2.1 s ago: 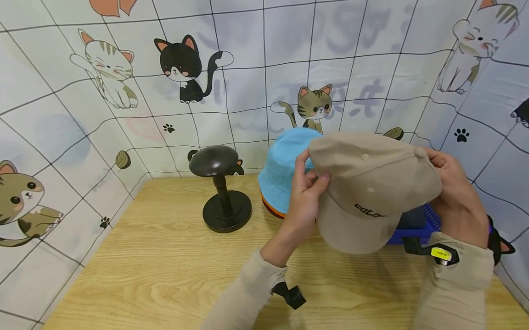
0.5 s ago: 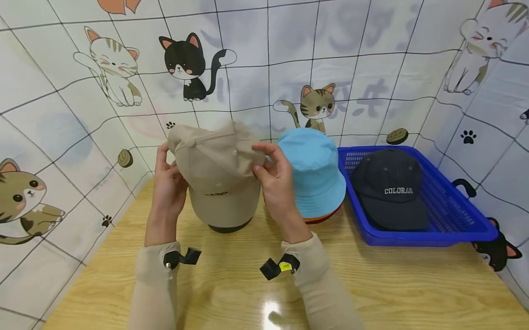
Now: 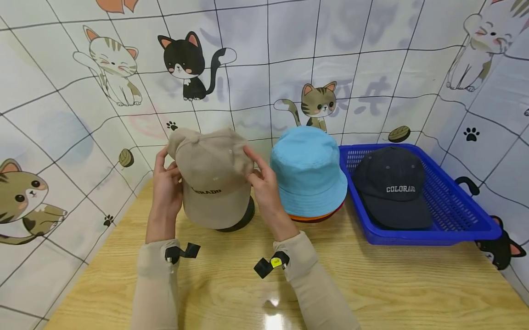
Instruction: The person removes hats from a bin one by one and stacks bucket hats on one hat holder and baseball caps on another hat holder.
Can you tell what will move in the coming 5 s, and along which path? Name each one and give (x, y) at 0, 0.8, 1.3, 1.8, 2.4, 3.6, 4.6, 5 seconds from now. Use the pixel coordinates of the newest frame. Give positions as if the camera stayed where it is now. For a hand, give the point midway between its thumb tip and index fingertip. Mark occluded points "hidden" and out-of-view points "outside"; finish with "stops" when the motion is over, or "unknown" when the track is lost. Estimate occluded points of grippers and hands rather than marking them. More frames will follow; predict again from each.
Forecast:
beige baseball cap: (213, 178) (216, 182) (218, 185) stops
left hand: (183, 156) (190, 166) (192, 169) (196, 174) (195, 176) (196, 177) (195, 177) (189, 175)
right hand: (249, 160) (248, 173) (248, 176) (247, 179) (245, 180) (246, 178) (247, 180) (243, 177)

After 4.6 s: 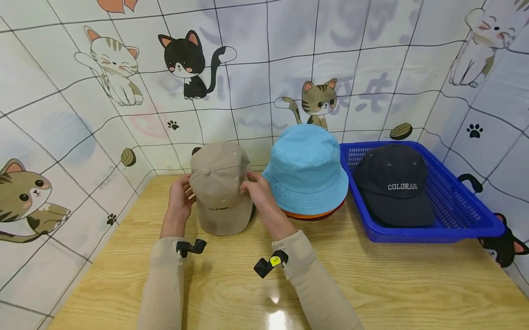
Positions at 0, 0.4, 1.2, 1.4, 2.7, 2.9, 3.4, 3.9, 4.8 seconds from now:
navy Colorado baseball cap: (393, 184) (393, 184) (393, 184) (393, 184) (393, 184) (393, 184) (393, 186) (393, 185) (399, 156)
left hand: (196, 176) (190, 173) (190, 151) (207, 152) (372, 221) (380, 216) stops
right hand: (248, 179) (244, 175) (264, 160) (286, 152) unknown

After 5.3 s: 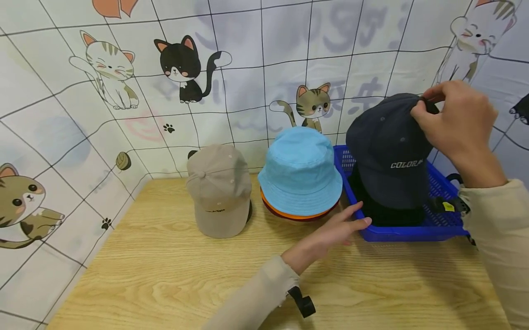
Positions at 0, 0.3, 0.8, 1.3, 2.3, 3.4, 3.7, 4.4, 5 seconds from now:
navy Colorado baseball cap: (391, 149) (384, 143) (369, 165) (336, 186) (300, 200) (211, 181) (205, 183) (210, 185) (212, 184)
left hand: (371, 210) (366, 199) (343, 171) (298, 150) (260, 151) (175, 146) (173, 150) (178, 165) (178, 167)
right hand: (431, 99) (436, 91) (419, 108) (390, 143) (337, 178) (257, 159) (246, 162) stops

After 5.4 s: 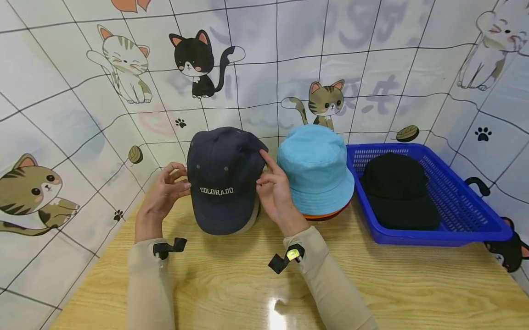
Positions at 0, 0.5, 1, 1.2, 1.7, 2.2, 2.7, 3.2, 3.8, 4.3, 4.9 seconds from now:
navy Colorado baseball cap: (225, 179) (221, 169) (223, 156) (223, 154) (223, 156) (222, 166) (224, 176) (226, 185) stops
left hand: (190, 176) (183, 166) (186, 161) (188, 162) (189, 163) (189, 172) (195, 181) (197, 188) (198, 194) (200, 195) (193, 186)
right hand: (262, 163) (257, 162) (258, 168) (256, 175) (248, 174) (247, 185) (247, 199) (250, 210) (250, 216) stops

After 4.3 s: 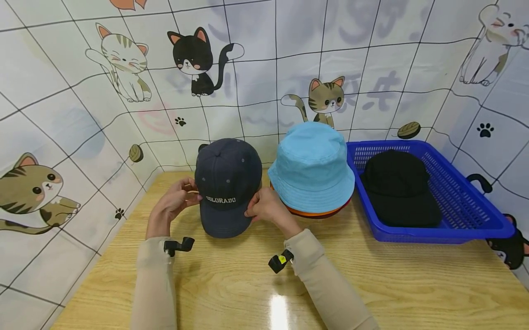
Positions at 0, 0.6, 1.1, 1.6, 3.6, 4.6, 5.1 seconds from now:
black baseball cap: (400, 188) (400, 188) (400, 188) (400, 188) (399, 189) (401, 168) (408, 158)
left hand: (200, 193) (193, 184) (186, 154) (251, 164) (386, 218) stops
right hand: (249, 214) (251, 217) (246, 201) (295, 162) (400, 154) (425, 127) (440, 110)

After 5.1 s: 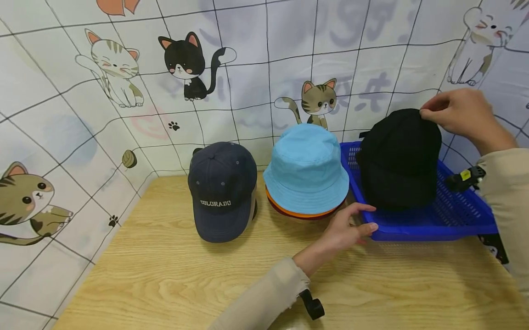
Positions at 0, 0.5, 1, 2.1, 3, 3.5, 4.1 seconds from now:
black baseball cap: (400, 158) (404, 143) (411, 138) (373, 188) (340, 196) (278, 187) (222, 173)
left hand: (381, 219) (381, 219) (374, 208) (338, 164) (300, 159) (235, 156) (184, 147)
right hand: (429, 110) (443, 93) (452, 83) (427, 147) (399, 157) (339, 175) (269, 157)

